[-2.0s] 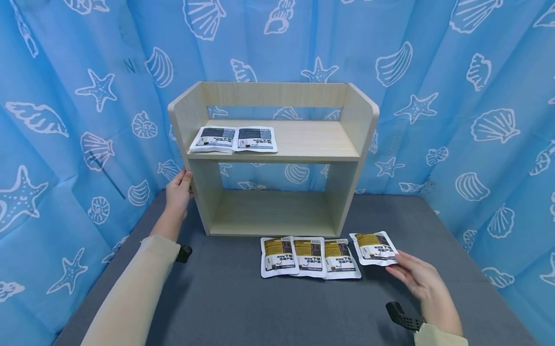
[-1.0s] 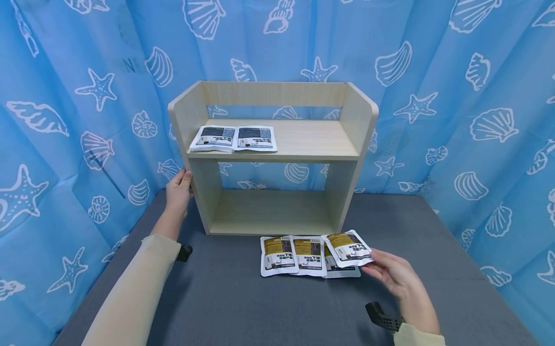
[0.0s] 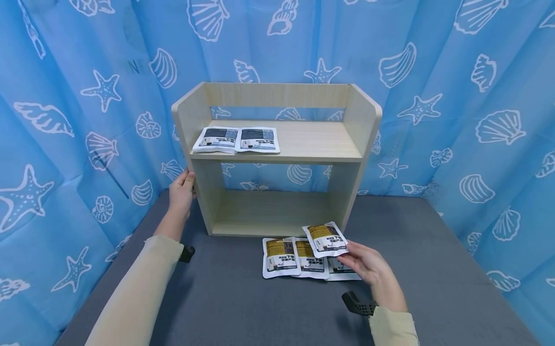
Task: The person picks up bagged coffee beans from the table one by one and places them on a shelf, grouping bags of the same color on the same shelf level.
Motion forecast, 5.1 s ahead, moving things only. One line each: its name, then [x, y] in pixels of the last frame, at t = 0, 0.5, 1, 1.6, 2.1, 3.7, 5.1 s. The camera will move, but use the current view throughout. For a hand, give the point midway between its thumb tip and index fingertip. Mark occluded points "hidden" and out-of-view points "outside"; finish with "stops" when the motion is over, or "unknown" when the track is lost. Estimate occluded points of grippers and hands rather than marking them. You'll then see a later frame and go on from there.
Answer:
white and yellow coffee bag: [326, 239] [322, 231] [320, 227] [320, 223] hidden [319, 221] [319, 221]
right hand: [352, 243] [346, 235] [343, 232] [342, 229] unknown

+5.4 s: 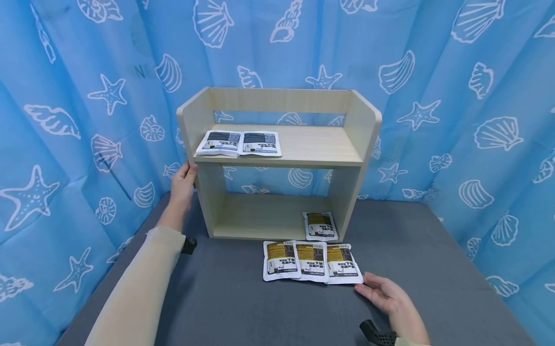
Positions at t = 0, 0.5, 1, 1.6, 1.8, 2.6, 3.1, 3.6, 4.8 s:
white and yellow coffee bag: [343, 263] [341, 261] [342, 260] [349, 260] [350, 261] [334, 248] [322, 242] [314, 236] [296, 229]
right hand: [368, 277] [359, 272] [362, 271] [375, 270] [378, 269] [363, 257] [350, 250] [342, 246] [321, 235]

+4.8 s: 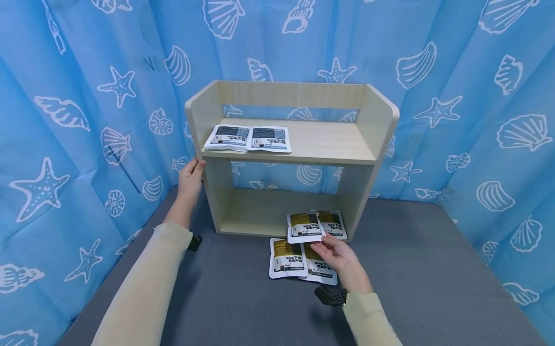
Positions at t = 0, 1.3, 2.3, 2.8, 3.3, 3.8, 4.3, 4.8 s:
white and yellow coffee bag: [304, 228] [297, 221] stops
right hand: [330, 234] [318, 226] [313, 232] unknown

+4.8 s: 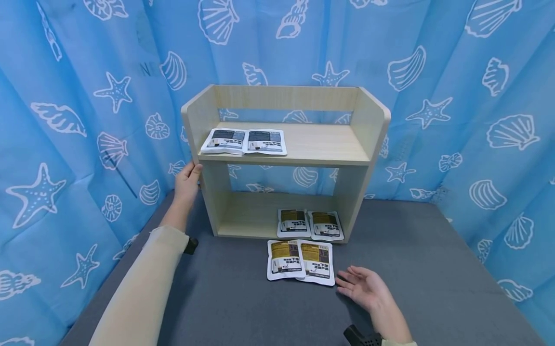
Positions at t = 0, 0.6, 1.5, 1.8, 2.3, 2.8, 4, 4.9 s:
white and yellow coffee bag: [317, 262] [317, 262] [314, 260] [315, 260] [317, 260] [324, 260] [310, 246] [293, 236]
right hand: [356, 268] [346, 275] [332, 274] [333, 274] [341, 271] [349, 271] [336, 256] [318, 246]

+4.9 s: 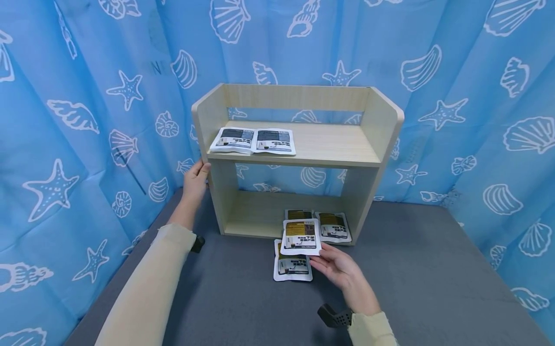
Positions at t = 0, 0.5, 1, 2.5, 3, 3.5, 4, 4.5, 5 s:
white and yellow coffee bag: [301, 236] [292, 231] [286, 227] [269, 220] stops
right hand: [325, 247] [316, 241] [309, 236] [291, 229] [293, 232] unknown

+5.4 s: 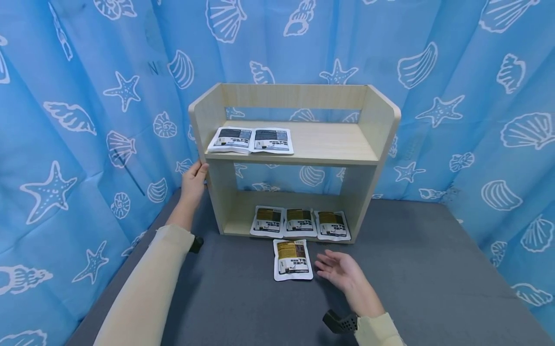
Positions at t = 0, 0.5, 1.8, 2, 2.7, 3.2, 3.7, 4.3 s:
white and yellow coffee bag: [292, 259] [292, 259] [288, 259] [287, 259] [288, 263] [286, 257] [276, 244] [266, 238]
right hand: [334, 252] [334, 263] [313, 270] [312, 270] [314, 273] [311, 267] [301, 253] [290, 246]

